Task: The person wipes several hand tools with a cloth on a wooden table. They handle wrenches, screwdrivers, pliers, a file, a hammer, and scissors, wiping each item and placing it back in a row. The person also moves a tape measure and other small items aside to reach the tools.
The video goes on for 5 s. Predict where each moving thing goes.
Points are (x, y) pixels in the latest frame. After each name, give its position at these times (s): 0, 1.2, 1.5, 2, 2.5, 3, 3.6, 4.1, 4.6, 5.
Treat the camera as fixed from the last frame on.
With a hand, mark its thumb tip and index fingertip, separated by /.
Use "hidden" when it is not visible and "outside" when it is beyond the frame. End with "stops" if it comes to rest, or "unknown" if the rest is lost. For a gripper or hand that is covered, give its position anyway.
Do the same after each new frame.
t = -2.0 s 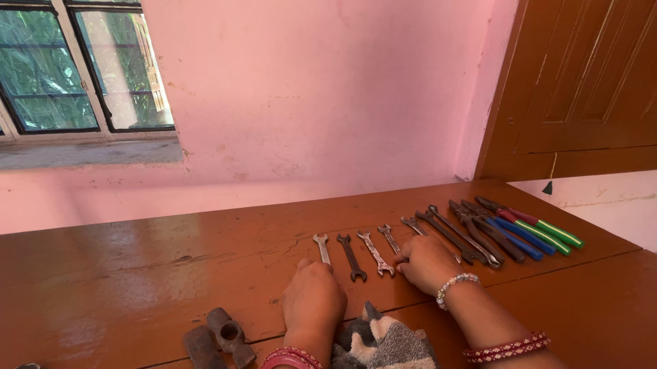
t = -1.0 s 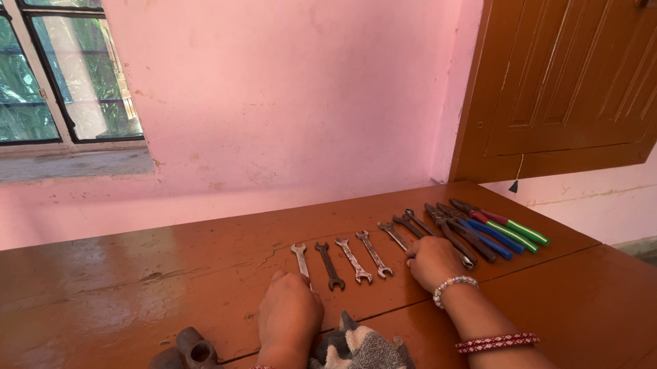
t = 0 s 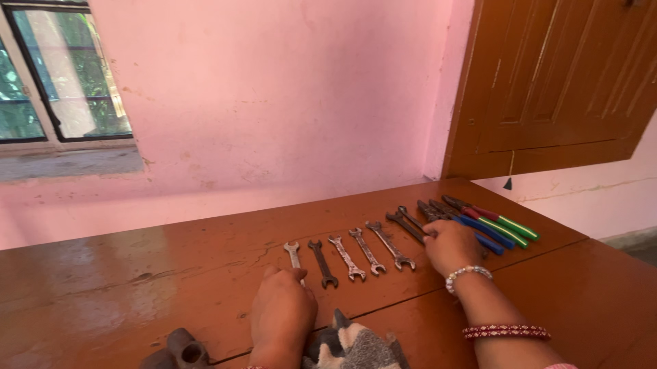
large dark wrench: (408, 229) (406, 234) (406, 235) (407, 248) stops
long ring spanner: (413, 220) (413, 220) (413, 220) (413, 220) (436, 231) (431, 232) (428, 232) (425, 256) stops
grey striped cloth: (352, 346) (352, 346) (352, 346) (352, 346) (352, 346) (352, 346) (352, 346) (352, 346) outside outside
left hand: (300, 288)/(302, 276) (317, 292)/(313, 272) (317, 292)/(313, 273) (317, 294)/(310, 276) (318, 294)/(311, 276) (318, 293)/(310, 279) (316, 296)/(309, 279) (295, 280)/(296, 270) (234, 289)/(242, 271) outside/(146, 357)
right hand: (425, 238)/(425, 231) (415, 259)/(416, 252) (416, 259)/(419, 250) (474, 226)/(473, 219) (444, 251)/(445, 250) (441, 255)/(442, 250) (441, 254)/(443, 253) (422, 224)/(425, 224) outside outside

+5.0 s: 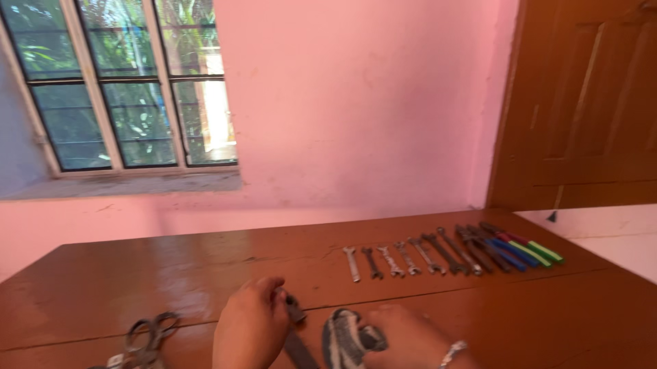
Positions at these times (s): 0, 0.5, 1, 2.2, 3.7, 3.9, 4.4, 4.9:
grey striped cloth: (347, 340) outside outside (422, 323) (372, 323) (378, 308) (393, 326) (380, 311)
green-handled screwdriver: hidden hidden hidden (369, 294) (346, 285) (369, 280) (344, 268) (411, 254)
left hand: (280, 292)/(279, 281) (249, 342)/(246, 326) outside/(226, 365) (368, 296)/(367, 306) (342, 315)/(343, 325) (361, 311)/(345, 302) (363, 277)/(359, 280) (429, 265)/(428, 260)
right hand: (368, 360)/(365, 330) (360, 339)/(374, 332) (366, 317)/(376, 323) (467, 268)/(452, 275) (348, 328)/(339, 312) (368, 311)/(362, 309) (390, 307)/(402, 318) (467, 272)/(462, 262)

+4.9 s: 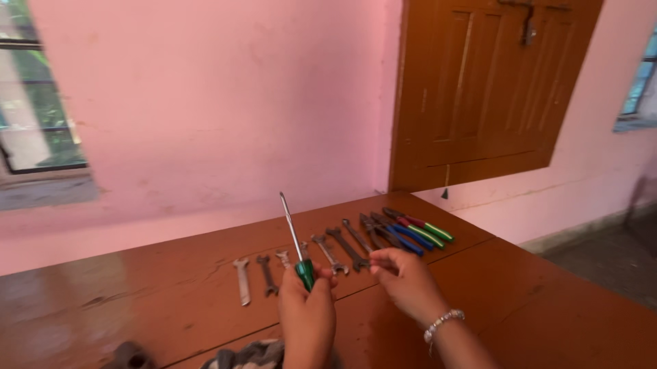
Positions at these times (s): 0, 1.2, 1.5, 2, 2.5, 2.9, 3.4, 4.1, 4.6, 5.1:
silver single-ended wrench: (243, 282) (248, 269) (249, 269) (241, 271) stops
small silver wrench: (305, 249) (305, 249) (305, 249) (305, 249) (305, 249) (305, 249) (320, 258) (306, 263) stops
medium silver wrench: (330, 255) (330, 255) (330, 255) (330, 255) (330, 255) (330, 255) (319, 248) (304, 239) (304, 239) (312, 247)
large dark wrench: (348, 249) (348, 249) (348, 249) (348, 249) (348, 249) (348, 249) (342, 227) (322, 232) stops
green-handled screwdriver: (303, 264) (200, 286) (204, 285) (188, 298) (188, 297) (189, 299) (200, 292) stops
left hand: (323, 275)/(323, 268) (224, 279)/(211, 282) (226, 281)/(219, 284) (210, 288)/(205, 288) (212, 286)/(205, 286) (211, 291)/(205, 289) (224, 288)/(221, 285) stops
right hand: (370, 270)/(365, 258) (241, 280)/(252, 257) (241, 281)/(249, 255) unknown

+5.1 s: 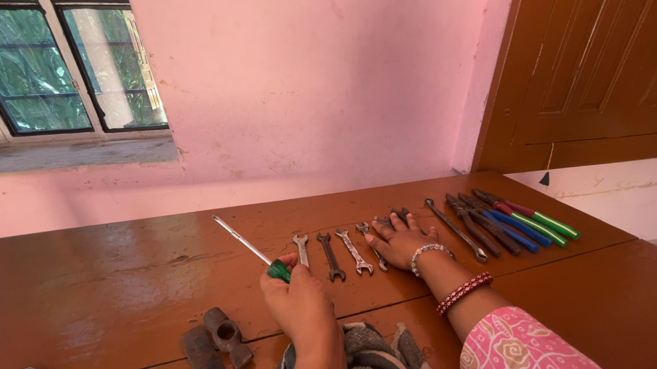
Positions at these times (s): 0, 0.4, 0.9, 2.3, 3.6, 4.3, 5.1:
medium silver wrench: (387, 230) (393, 238) (391, 232) (404, 243) stops
large dark wrench: (401, 214) (402, 215) (404, 216) (424, 238) stops
long ring spanner: (455, 229) (455, 229) (455, 229) (437, 218) (448, 233) stops
rusty brown pliers: (477, 221) (477, 221) (477, 221) (477, 221) (470, 215) (459, 215) (468, 223)
green-handled screwdriver: (274, 268) (275, 268) (282, 264) (308, 255) stops
left hand: (301, 267)/(294, 259) (301, 267)/(296, 263) (306, 263)/(300, 255) (334, 262)/(326, 249) (336, 262)/(328, 250) (339, 267)/(330, 253) (334, 271)/(325, 256)

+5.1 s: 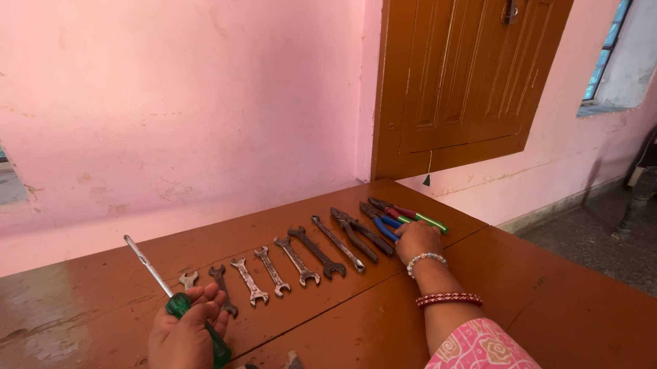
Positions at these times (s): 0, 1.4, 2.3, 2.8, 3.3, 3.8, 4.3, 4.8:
green-handled screwdriver: (176, 301) (163, 304) (163, 302) (162, 304) (161, 305) (162, 304) (165, 304) (173, 302)
left hand: (210, 307)/(201, 292) (195, 312)/(194, 296) (192, 312)/(190, 294) (193, 312)/(190, 296) (192, 313)/(191, 295) (192, 312)/(190, 295) (195, 310)/(193, 294) (202, 307)/(200, 290)
right hand: (397, 242)/(397, 235) (423, 231)/(418, 218) (421, 230)/(417, 217) (420, 229)/(417, 215) (385, 236)/(385, 223) (386, 240)/(387, 229) (387, 242)/(393, 234) (359, 190)/(365, 183)

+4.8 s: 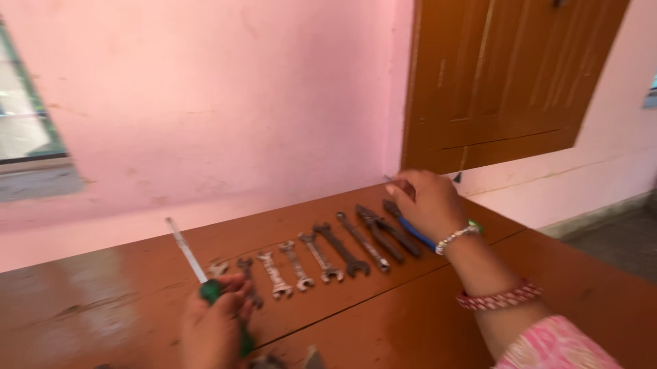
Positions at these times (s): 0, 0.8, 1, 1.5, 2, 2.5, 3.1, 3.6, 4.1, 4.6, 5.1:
grey striped cloth: (287, 361) outside outside outside (298, 348) (321, 350) (352, 340) (325, 347) (355, 334) (300, 368) (315, 363)
green-handled screwdriver: (208, 288) (147, 358) outside outside outside outside outside outside outside outside outside
left hand: (235, 294)/(233, 278) (128, 361)/(165, 341) outside outside/(197, 364) outside outside outside outside outside outside outside
right hand: (389, 188)/(396, 181) outside (285, 353)/(293, 348) outside/(284, 359) outside/(265, 339) (308, 328)/(302, 337) (371, 307)/(329, 304) (327, 323)/(303, 325) (377, 301)/(342, 311) outside outside

